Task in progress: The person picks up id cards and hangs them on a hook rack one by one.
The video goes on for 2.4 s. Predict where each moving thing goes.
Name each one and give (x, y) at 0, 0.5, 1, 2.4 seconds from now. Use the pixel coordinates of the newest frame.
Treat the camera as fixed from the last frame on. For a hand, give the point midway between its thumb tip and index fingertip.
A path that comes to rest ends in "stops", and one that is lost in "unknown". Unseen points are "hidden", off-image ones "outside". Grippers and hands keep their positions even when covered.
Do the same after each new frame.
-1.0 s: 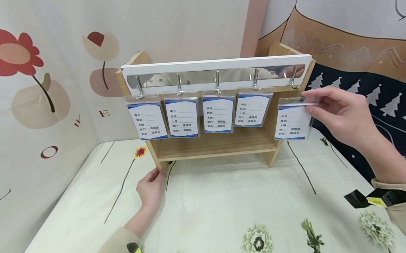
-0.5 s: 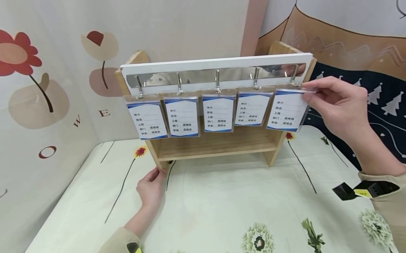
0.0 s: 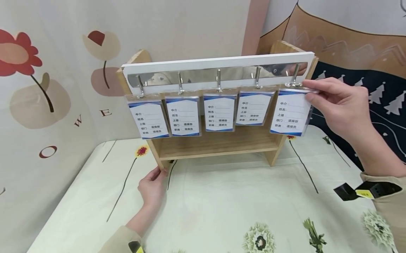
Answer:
right hand: (302, 89) (297, 88) (297, 87) (292, 147)

